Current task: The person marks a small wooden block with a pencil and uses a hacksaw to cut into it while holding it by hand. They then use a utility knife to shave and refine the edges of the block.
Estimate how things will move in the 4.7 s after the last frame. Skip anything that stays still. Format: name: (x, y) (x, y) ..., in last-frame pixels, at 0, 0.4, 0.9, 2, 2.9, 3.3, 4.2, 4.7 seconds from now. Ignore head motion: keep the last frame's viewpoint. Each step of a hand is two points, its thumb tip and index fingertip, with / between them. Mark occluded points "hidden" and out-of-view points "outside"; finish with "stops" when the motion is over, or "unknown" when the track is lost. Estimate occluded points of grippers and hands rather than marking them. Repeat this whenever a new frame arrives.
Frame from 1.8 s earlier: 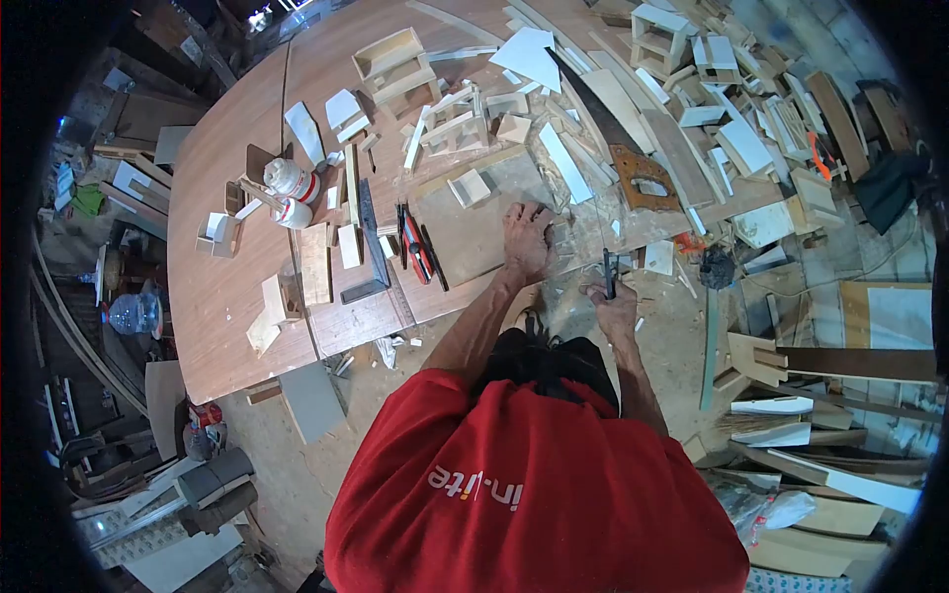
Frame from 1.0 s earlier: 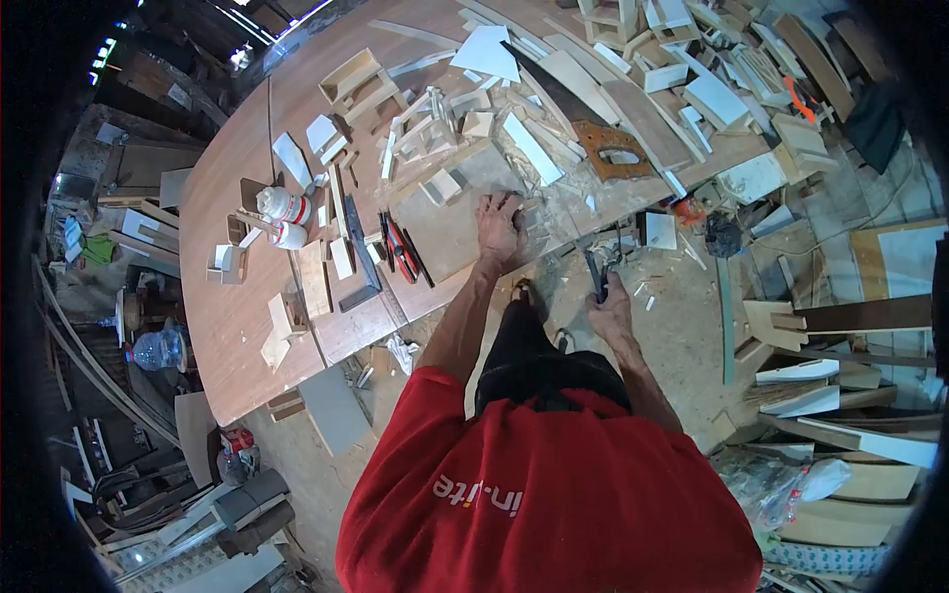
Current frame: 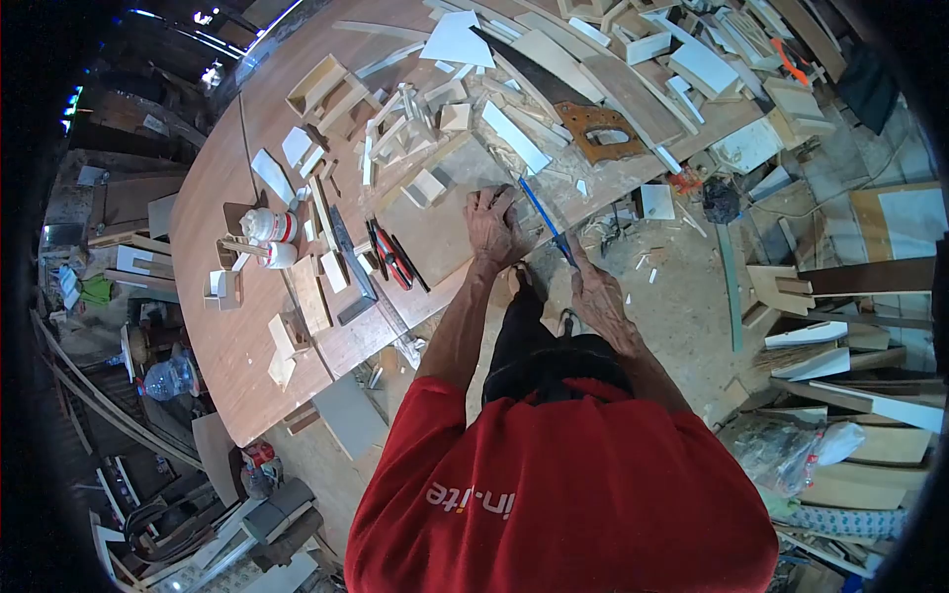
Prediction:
small hacksaw with blue blade: (550, 224) (548, 228) (580, 248) (552, 217) (550, 223) (549, 224) (539, 214) (535, 213)
left hand: (512, 210)/(515, 191) (509, 212)/(515, 192) (507, 211)/(513, 190) (510, 210)/(516, 193) (511, 211)/(518, 193) (511, 210)/(518, 192) (530, 216)/(520, 200) (529, 217)/(522, 196)
right hand: (575, 276)/(577, 233) (573, 275)/(574, 236) (580, 259)/(587, 262) (579, 271)/(577, 226) (580, 275)/(574, 232) (573, 280)/(573, 233) (568, 283)/(562, 224) (568, 281)/(560, 224)

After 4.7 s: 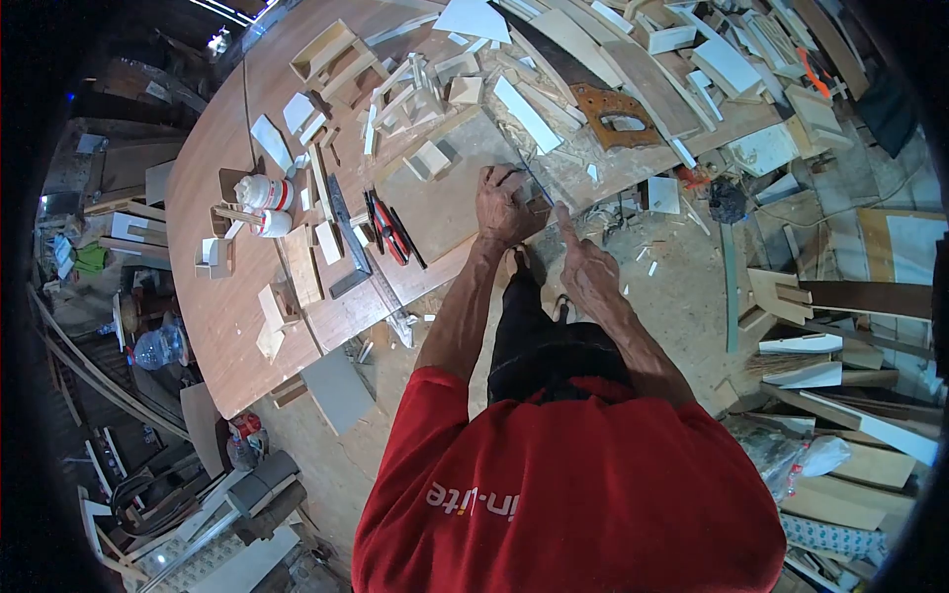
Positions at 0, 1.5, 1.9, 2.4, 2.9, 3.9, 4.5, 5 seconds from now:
small hacksaw with blue blade: (543, 194) (540, 191) (537, 187) (529, 173) (541, 190) (541, 188) (545, 193) (531, 174)
right hand: (571, 267)/(568, 207) (574, 264)/(569, 205) (573, 265)/(569, 207) (562, 239)/(557, 183) (578, 264)/(574, 207) (575, 259)/(570, 204) (578, 265)/(572, 211) (560, 236)/(554, 185)

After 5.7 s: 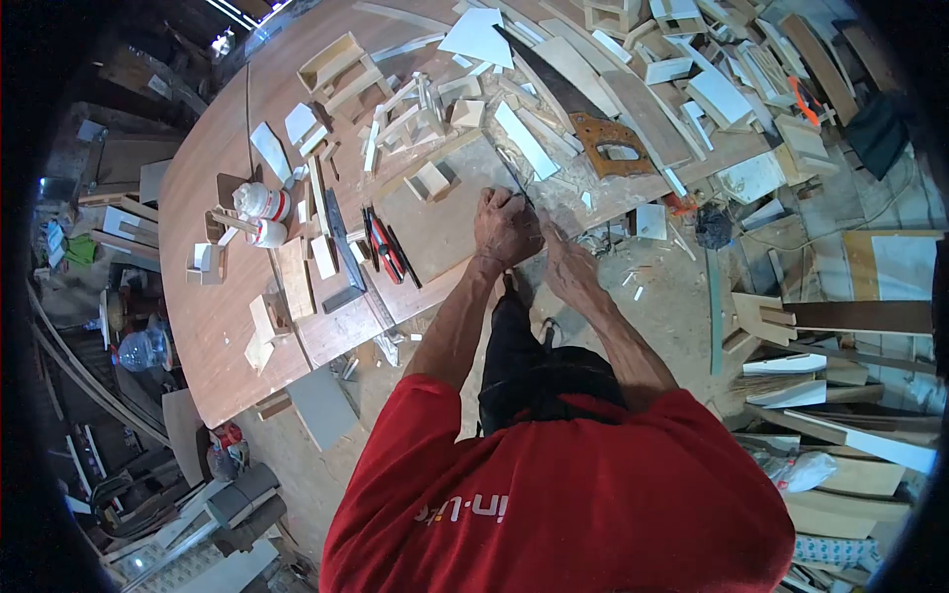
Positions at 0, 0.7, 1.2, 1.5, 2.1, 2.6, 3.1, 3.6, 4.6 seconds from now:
small hacksaw with blue blade: (526, 197) (528, 198) (538, 212) (540, 216) (540, 218) (553, 227) (562, 226) (554, 223) (545, 221)
left hand: (533, 220)/(525, 213) (537, 222)/(527, 212) (536, 221)/(525, 214) (535, 225)/(525, 215) (533, 221)/(522, 215) (534, 218)/(528, 206) (503, 217)/(495, 192) (517, 225)/(519, 201) (523, 220)/(523, 194)
right hand: (549, 259)/(550, 208) (550, 259)/(548, 209) (566, 284)/(564, 229) (567, 284)/(565, 233) (570, 288)/(564, 235) (577, 281)/(575, 235) (579, 282)/(585, 235) (570, 279)/(578, 231) (568, 285)/(569, 235)

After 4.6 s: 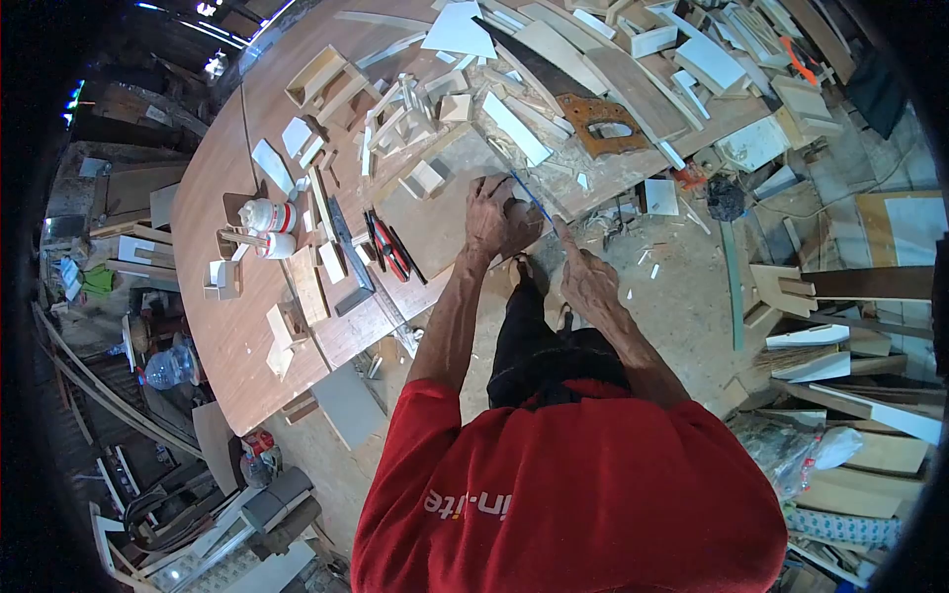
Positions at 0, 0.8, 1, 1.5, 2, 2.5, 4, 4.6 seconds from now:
small hacksaw with blue blade: (540, 208) (540, 204) (539, 205) (536, 204) (522, 184) (520, 183) (532, 201) (526, 193)
right hand: (570, 270)/(565, 219) (569, 271)/(564, 218) (568, 274)/(562, 220) (559, 271)/(558, 217) (547, 256)/(544, 199) (549, 253)/(549, 196) (553, 266)/(554, 209) (553, 260)/(551, 203)

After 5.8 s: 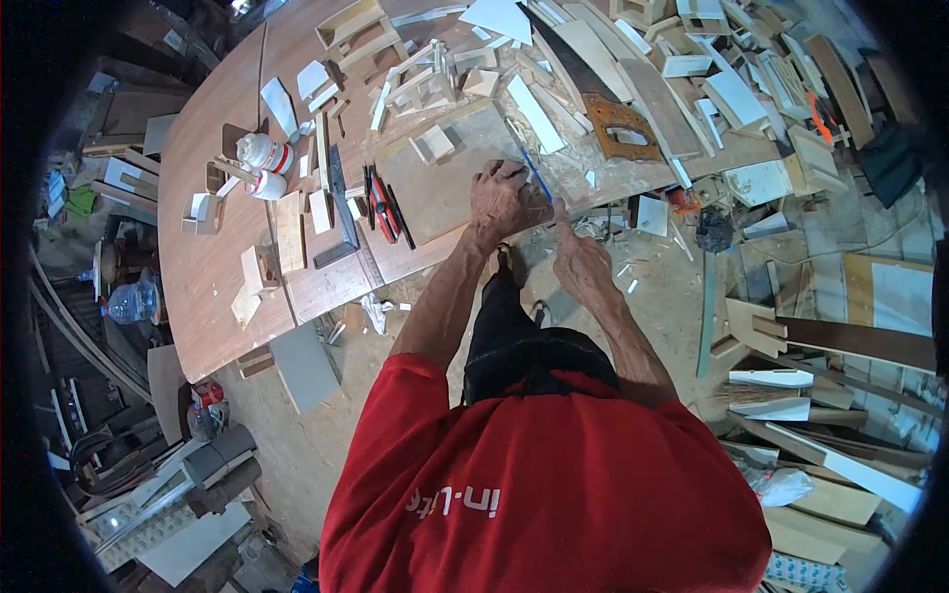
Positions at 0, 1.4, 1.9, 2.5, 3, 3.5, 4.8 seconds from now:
small hacksaw with blue blade: (541, 184) (538, 181) (532, 168) (529, 164) (546, 188) (533, 169) (544, 190)
right hand: (564, 255)/(566, 198) (567, 246)/(562, 192) (555, 221)/(550, 169) (554, 219)/(550, 168) (570, 252)/(566, 195) (560, 228)/(554, 177) (572, 253)/(565, 203)

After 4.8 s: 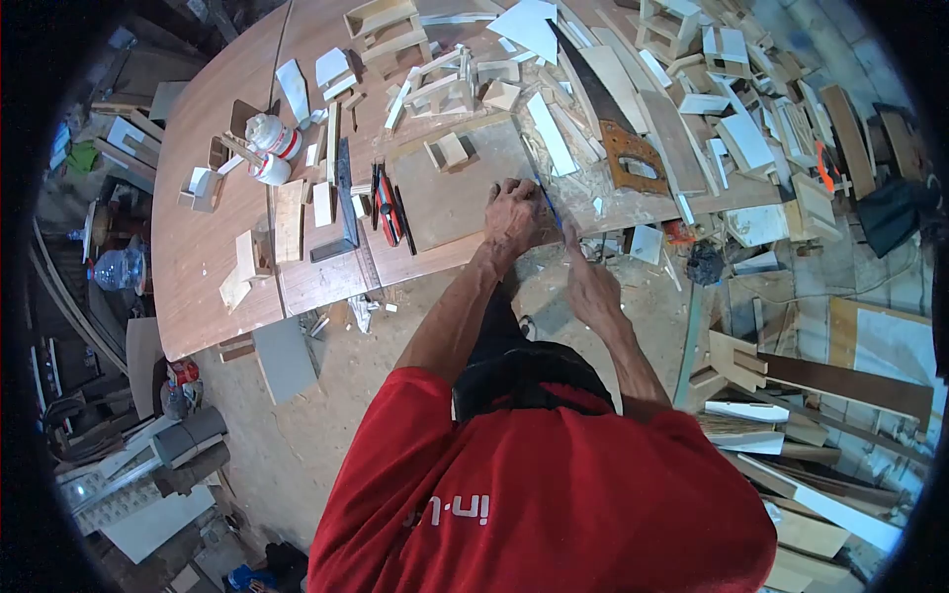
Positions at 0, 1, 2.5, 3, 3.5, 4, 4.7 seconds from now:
small hacksaw with blue blade: (553, 212) (551, 204) (550, 204) (555, 216) (544, 194) (551, 206) (545, 198)
right hand: (573, 278)/(572, 227) (570, 261)/(566, 210) (575, 272)/(571, 221) (579, 279)/(574, 227) (569, 261)/(567, 208) stops

